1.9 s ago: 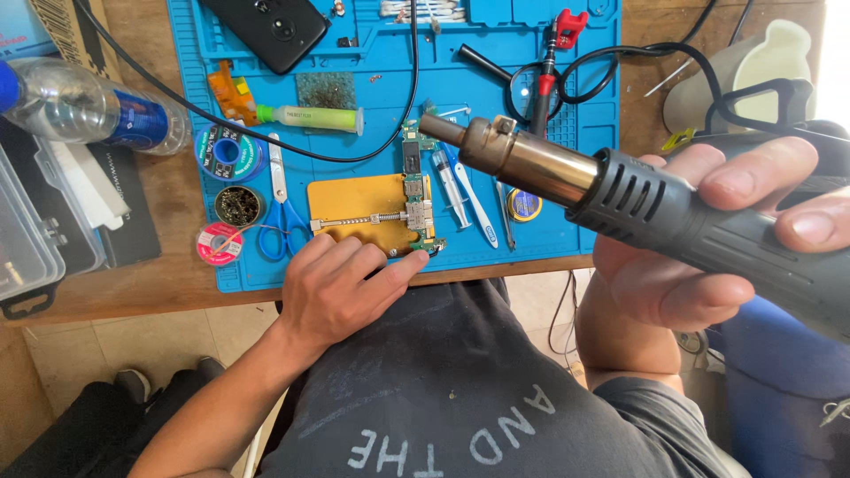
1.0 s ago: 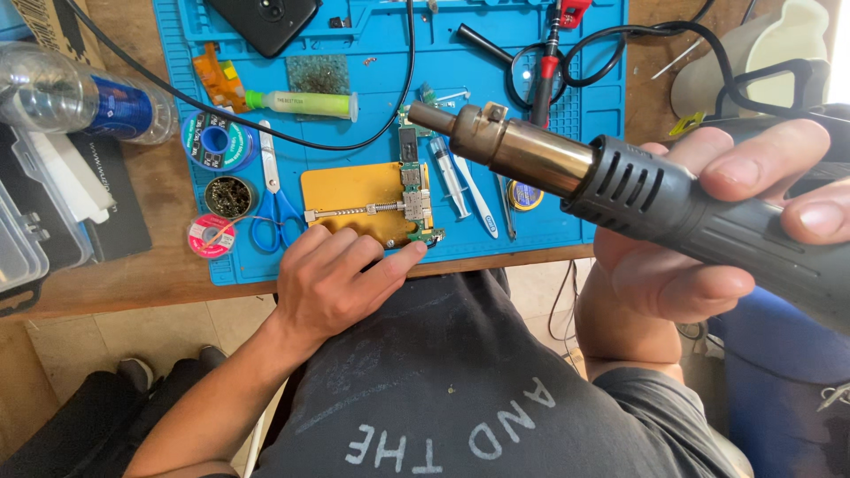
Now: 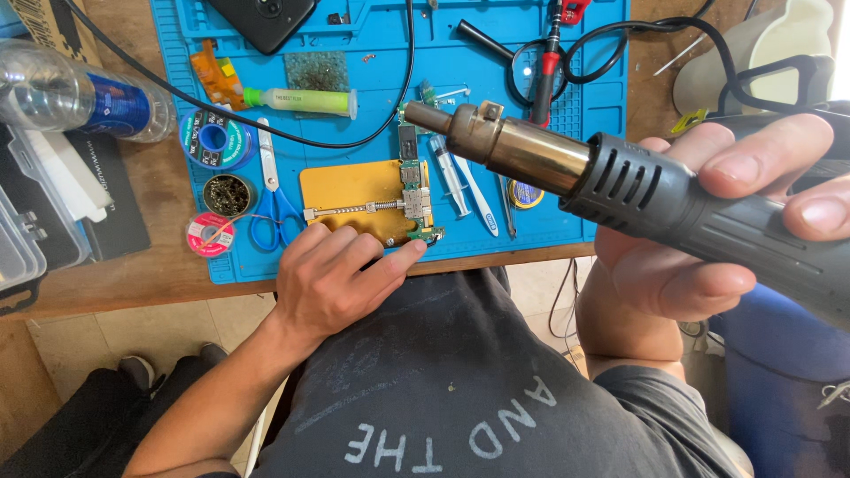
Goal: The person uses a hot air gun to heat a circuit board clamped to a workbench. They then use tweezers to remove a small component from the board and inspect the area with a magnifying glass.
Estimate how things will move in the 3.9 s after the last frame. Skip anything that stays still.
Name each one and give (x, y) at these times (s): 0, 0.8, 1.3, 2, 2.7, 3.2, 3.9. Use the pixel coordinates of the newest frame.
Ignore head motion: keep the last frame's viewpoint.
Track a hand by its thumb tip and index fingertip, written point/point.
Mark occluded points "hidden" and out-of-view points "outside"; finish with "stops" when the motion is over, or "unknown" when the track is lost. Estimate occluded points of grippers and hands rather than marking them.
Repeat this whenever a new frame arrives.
hot air gun: (671, 202) (668, 207) (661, 204) (666, 205) (707, 285) (836, 301) (607, 1)
black curved tweezers: (428, 242) (428, 243) (427, 242) (399, 269) (349, 223) stops
left hand: (414, 263)/(422, 250) (412, 266)/(421, 250) (412, 265)/(421, 250) (403, 272)/(421, 270) (343, 259)/(348, 245) (535, 279)/(559, 220) (500, 149)/(491, 39)
right hand: (738, 287)/(788, 228) (730, 292)/(767, 226) (730, 289)/(763, 226) (742, 288)/(785, 227) (621, 328)/(649, 271) (604, 338)/(639, 265) (731, 400)/(691, 350)

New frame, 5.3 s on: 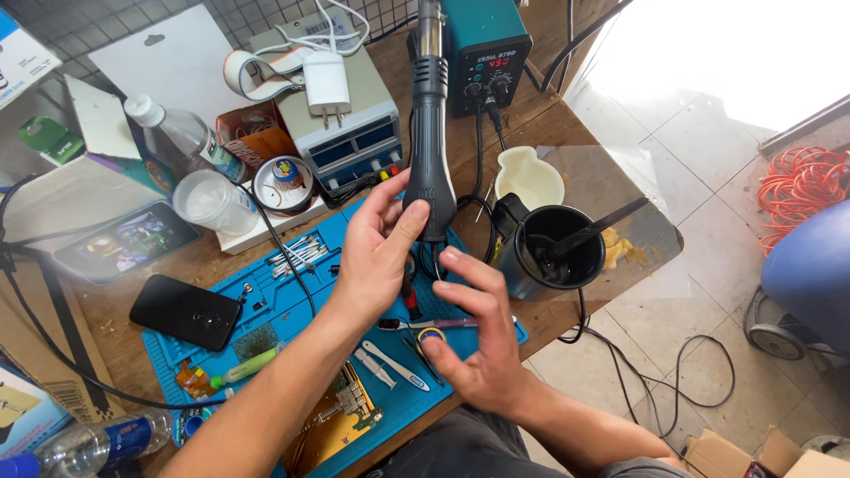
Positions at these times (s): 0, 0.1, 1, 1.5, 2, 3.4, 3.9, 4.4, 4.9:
hot air gun: (428, 119) (430, 112) (435, 53) (425, 47) (434, 103) stops
gold clamp holder with circuit board: (332, 418) (332, 418) (332, 418) (332, 418) (332, 418) (332, 418) (332, 418) (332, 418) (340, 403)
black curved tweezers: (303, 443) (303, 443) (303, 443) (303, 443) (303, 443) (303, 443) (299, 446) (303, 454) (409, 364)
left hand: (423, 215)/(418, 179) (426, 206)/(420, 170) (441, 136)/(428, 113) (434, 123)/(421, 106) (463, 188)/(421, 152) outside (307, 448)/(291, 425) (303, 466)/(268, 440) (309, 433)/(299, 414)
right hand: (433, 347)/(441, 295) (431, 349)/(436, 307) (511, 359)/(519, 358) (518, 358)/(527, 356) (497, 370)/(504, 365) (410, 398)/(412, 380) (386, 393)/(393, 382) (365, 449)/(365, 426) (393, 389)/(381, 388)

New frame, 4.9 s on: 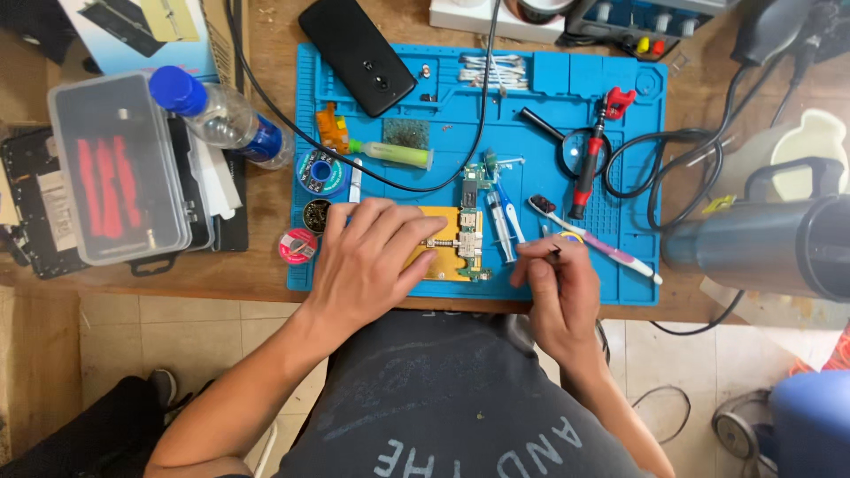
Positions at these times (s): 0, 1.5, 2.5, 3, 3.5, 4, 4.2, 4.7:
gold clamp holder with circuit board: (432, 243) (426, 271) (432, 259) (431, 325) (462, 385) (464, 404) (460, 408) (457, 396)
black curved tweezers: (554, 256) (561, 280) (512, 282) (531, 266) (519, 280) (511, 286) (509, 283) (500, 263)
left hand: (439, 252)/(442, 230) (440, 258)/(435, 255) (462, 253)/(440, 252) (400, 338)/(421, 271) (442, 426)/(476, 270) (445, 434)/(480, 295) (443, 433)/(477, 292) (448, 411)/(462, 277)
right hand: (542, 268)/(524, 259) (537, 276)/(520, 278) (480, 282)/(476, 276) (494, 283)/(504, 302) (493, 305)/(461, 317) (487, 318)/(491, 337) (486, 313)/(486, 336) (482, 286)/(459, 322)

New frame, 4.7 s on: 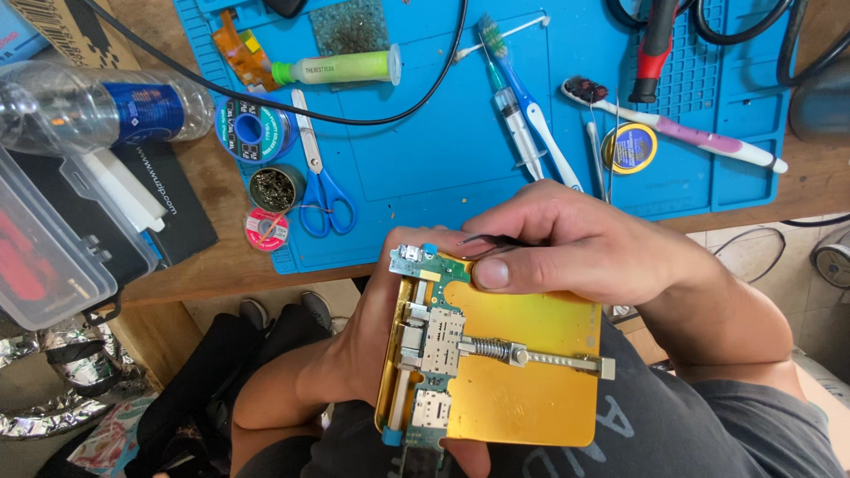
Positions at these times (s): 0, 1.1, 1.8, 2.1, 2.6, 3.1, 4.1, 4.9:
gold clamp holder with circuit board: (494, 352) (488, 257) (489, 246) (502, 248) (508, 257) (511, 261) (500, 281) (481, 265)
black curved tweezers: (507, 243) outside outside outside (830, 404) (791, 362) (673, 292) (693, 258)
black magnifying glass: (637, 8) outside outside outside (460, 363) (483, 333) (423, 297) (441, 280)
left hand: (460, 460)/(459, 254) (470, 358)/(446, 180) (484, 339)/(448, 179) (497, 339)/(463, 180) (487, 327)/(468, 183) (470, 302)/(467, 205) (462, 363)/(455, 210) (451, 370)/(432, 206)
right hand: (487, 275)/(469, 307) (607, 16)/outside outside outside (670, 374)/(708, 318) (673, 317)/(594, 331) (582, 280)/(573, 262) (594, 222)/(531, 288)

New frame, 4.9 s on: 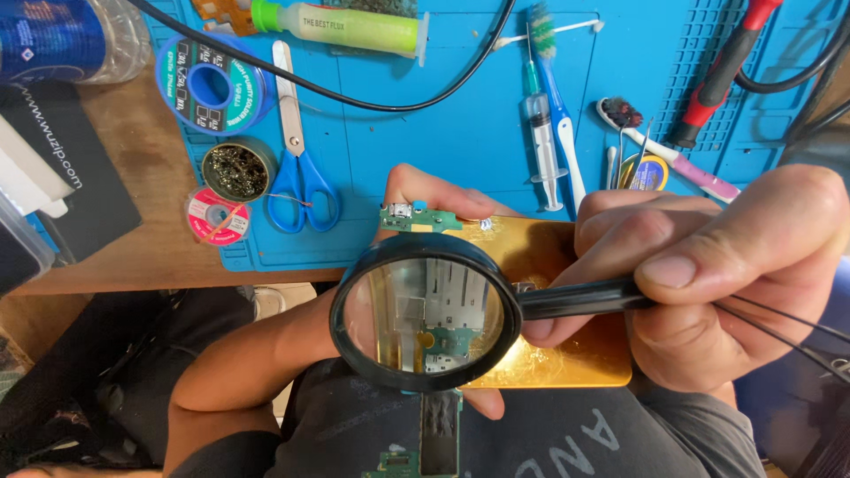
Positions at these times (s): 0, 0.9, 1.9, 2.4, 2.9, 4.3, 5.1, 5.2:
gold clamp holder with circuit board: (521, 300) (509, 297) (511, 295) (512, 331) (526, 350) (526, 352) (534, 358) (534, 356)
black curved tweezers: (750, 321) (739, 326) (735, 310) (788, 135) (665, 171) (542, 330) (535, 330) (535, 330)
black magnifying glass: (465, 308) (450, 315) (449, 304) (585, 79) (524, 120) (529, 131) stops
left hand: (475, 416)/(465, 222) (481, 414)/(467, 221) (481, 401)/(470, 215) (492, 455)/(458, 243) (492, 473)/(471, 255) (525, 454)/(509, 267) (532, 457)/(516, 273) (535, 457)/(518, 273)
right hand: (642, 264)/(552, 319) (643, 251)/(546, 286) (639, 274)/(561, 307) (730, 143)/(737, 123) (624, 174)/(646, 156) (570, 342)/(573, 315) (557, 335)/(570, 318) (556, 332)/(569, 319)

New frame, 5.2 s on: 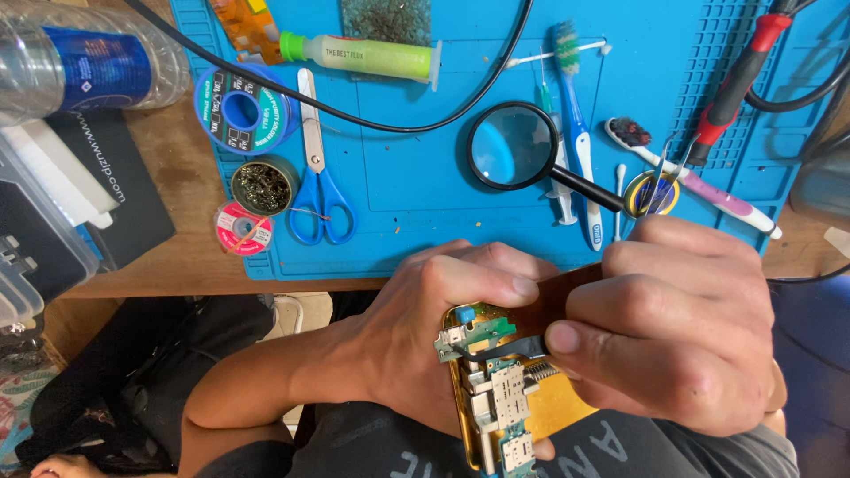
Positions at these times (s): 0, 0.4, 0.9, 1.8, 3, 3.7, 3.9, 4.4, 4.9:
gold clamp holder with circuit board: (534, 370) (533, 376) (535, 378) (537, 377) (536, 384) stops
black curved tweezers: (537, 345) (547, 352) (549, 358) (545, 359) (549, 367) stops
left hand: (535, 467)/(519, 291) (535, 470)/(521, 299) (539, 470)/(521, 303) (542, 465)/(529, 300) (543, 463)/(531, 309) stops
right hand: (557, 347)/(568, 336) (561, 366)/(579, 341) (568, 366)/(585, 350) (569, 368)/(583, 347) (574, 376)/(589, 361) (575, 375)/(592, 360) (576, 372)/(593, 359) (575, 379)/(584, 360) (573, 377)/(582, 359)

